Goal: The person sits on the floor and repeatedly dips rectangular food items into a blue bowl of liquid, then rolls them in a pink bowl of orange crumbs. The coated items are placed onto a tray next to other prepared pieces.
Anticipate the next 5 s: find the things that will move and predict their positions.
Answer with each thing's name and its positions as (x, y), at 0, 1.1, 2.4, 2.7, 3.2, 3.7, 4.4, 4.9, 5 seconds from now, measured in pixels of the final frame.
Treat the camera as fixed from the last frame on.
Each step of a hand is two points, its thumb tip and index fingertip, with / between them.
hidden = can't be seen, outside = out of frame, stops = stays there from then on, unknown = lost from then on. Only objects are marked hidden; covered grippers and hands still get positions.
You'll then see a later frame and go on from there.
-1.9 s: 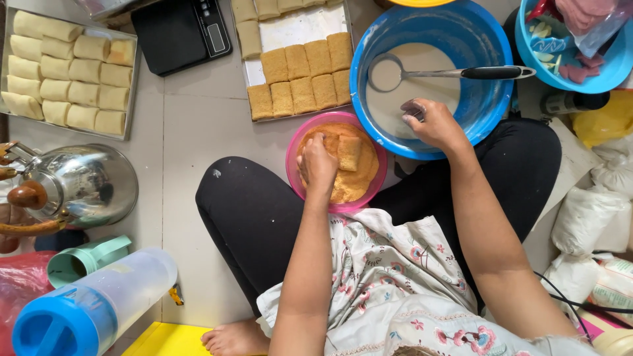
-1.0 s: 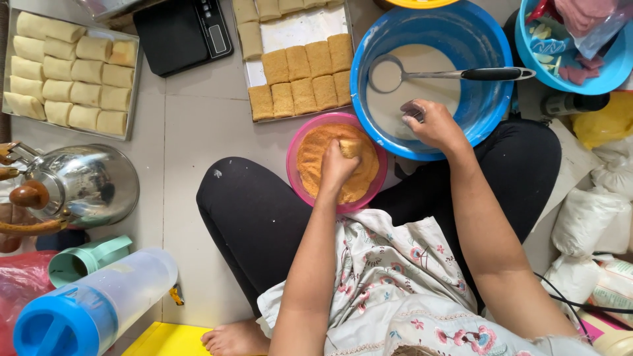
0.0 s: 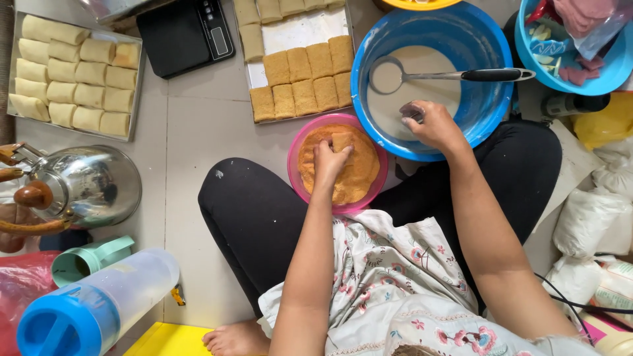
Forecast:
crumb-coated pastry roll: (341, 144) (333, 142) (339, 151) (328, 136) (261, 89) (291, 32) (334, 14) (339, 20) (339, 19)
left hand: (351, 147)/(335, 141) (344, 149)/(325, 135) (350, 150)/(338, 144) (338, 132)/(329, 128) (267, 84)/(253, 82) (300, 32)/(283, 27) (342, 15)/(323, 8) (348, 21)/(332, 20) (345, 20)/(333, 23)
right hand: (405, 119)/(403, 110) (406, 120)/(404, 110) (385, 124)/(381, 121) (385, 129)/(378, 125) (381, 114)/(378, 109) (366, 98)/(366, 97) (372, 98)/(370, 99) stops

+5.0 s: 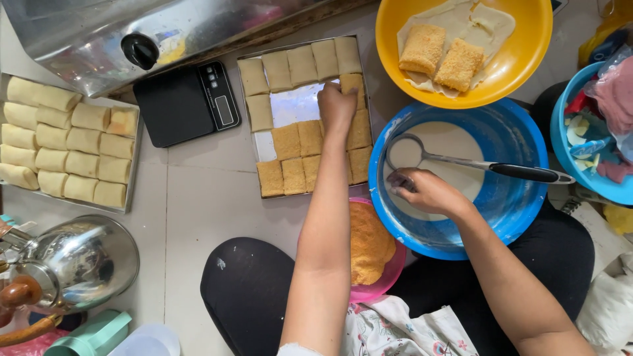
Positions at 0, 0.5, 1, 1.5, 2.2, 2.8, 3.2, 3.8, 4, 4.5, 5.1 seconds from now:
pale rectangular pastry roll: (259, 112) (259, 112) (259, 112) (259, 112) (259, 112) (259, 112) (259, 112) (259, 112) (259, 112) (255, 108) (277, 107)
left hand: (360, 90)/(346, 90) (342, 95)/(334, 89) (350, 135)/(346, 128) (356, 188)/(352, 180) (370, 218)/(369, 203) (377, 220)/(376, 205) (375, 220)/(370, 202) (287, 184)/(283, 172) (286, 185)/(284, 173) (285, 186)/(281, 174) (294, 185)/(291, 174)
right hand: (391, 188)/(390, 185) (392, 187)/(389, 183) (396, 184)/(394, 181) (399, 206)/(393, 197) (402, 194)/(397, 185) (387, 206)/(383, 191) (418, 169)/(419, 157) (264, 107)/(262, 101) (258, 106)/(256, 100) (249, 111)/(266, 102) (277, 105)/(281, 95)

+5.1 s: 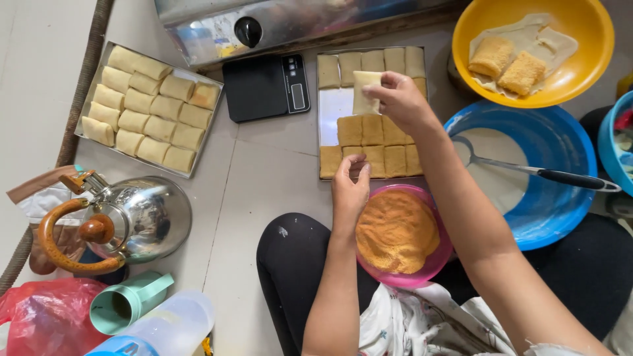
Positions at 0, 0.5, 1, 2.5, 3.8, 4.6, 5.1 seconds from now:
pale rectangular pastry roll: (367, 93) (478, 200) (474, 192) (465, 191) (460, 194) (474, 201) (458, 198)
left hand: (366, 166)/(364, 156) (428, 204)/(426, 194) (439, 234)/(430, 220) (417, 210)/(412, 199) (418, 213)/(412, 200) stops
right hand: (368, 91)/(369, 85) (475, 198)/(470, 186) (470, 194)/(475, 179) (462, 205)/(473, 183) (458, 208)/(467, 189) (476, 201)/(467, 180) (459, 203)/(459, 198)

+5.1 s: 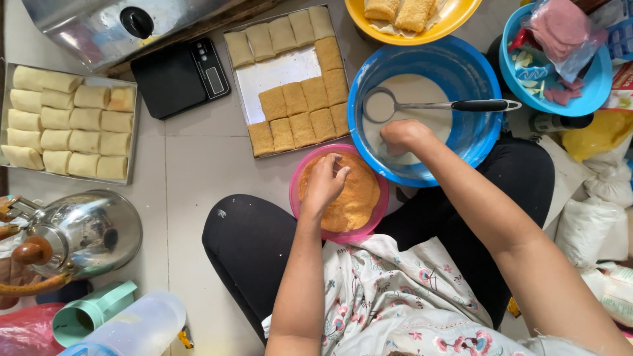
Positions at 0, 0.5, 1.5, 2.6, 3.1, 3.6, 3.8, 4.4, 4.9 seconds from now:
pale rectangular pastry roll: (393, 147) (403, 129) (407, 138) (388, 157) (386, 143) (383, 152) (383, 150) (383, 150) (395, 136)
right hand: (394, 152)/(394, 147) (397, 131)/(401, 119) (403, 130)/(407, 128) (382, 160)/(380, 149) (385, 153)/(381, 134) (379, 137)/(379, 145) (379, 140)/(375, 140) (383, 160)/(378, 146) (390, 138)/(388, 118)

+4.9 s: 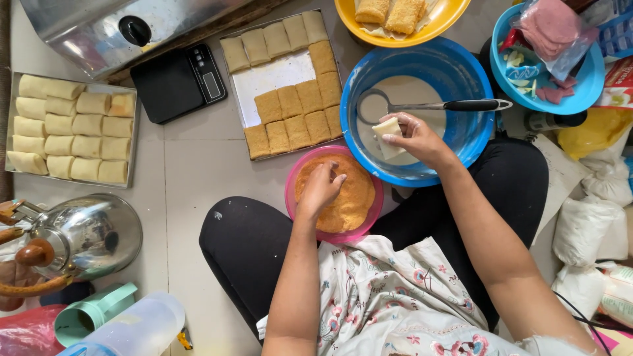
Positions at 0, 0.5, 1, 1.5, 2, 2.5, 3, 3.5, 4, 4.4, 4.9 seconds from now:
pale rectangular pastry roll: (389, 137) (392, 141) (391, 139) (386, 146) (383, 148) (381, 153) (383, 142) (380, 147) (380, 150) (384, 140) (382, 146)
right hand: (383, 139)/(381, 119) (383, 137)/(379, 121) (383, 138)/(384, 124) (383, 156)/(385, 138) (378, 158)/(381, 142) (377, 165)/(378, 150) (377, 152)/(381, 137) (375, 156)/(378, 142) (374, 161)/(377, 148) (376, 149)/(381, 135) (376, 156)/(378, 142)

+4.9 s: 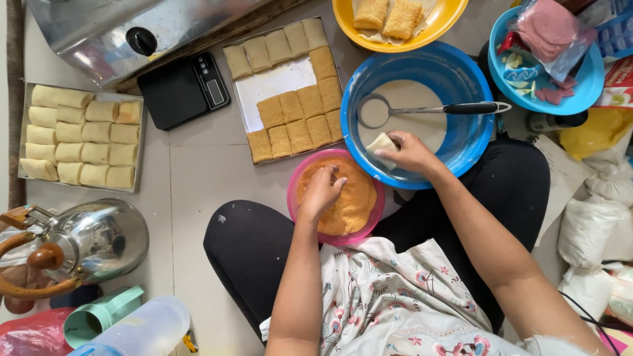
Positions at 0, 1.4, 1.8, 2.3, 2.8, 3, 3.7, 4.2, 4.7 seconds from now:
pale rectangular pastry roll: (382, 148) (337, 183) (339, 182) (339, 182) (339, 182) (339, 182) (344, 183) hidden hidden
left hand: (346, 180)/(338, 171) (317, 185)/(311, 173) (350, 220)/(308, 192) (337, 197)/(327, 191) (363, 210)/(324, 202) (351, 207)/(336, 203) (350, 202)/(342, 172) (339, 169)/(332, 164) (339, 164)/(341, 180)
right hand: (376, 158)/(377, 145) (334, 201)/(345, 194) (364, 179)/(360, 178) (413, 129)/(410, 129) (400, 137)/(395, 131) stops

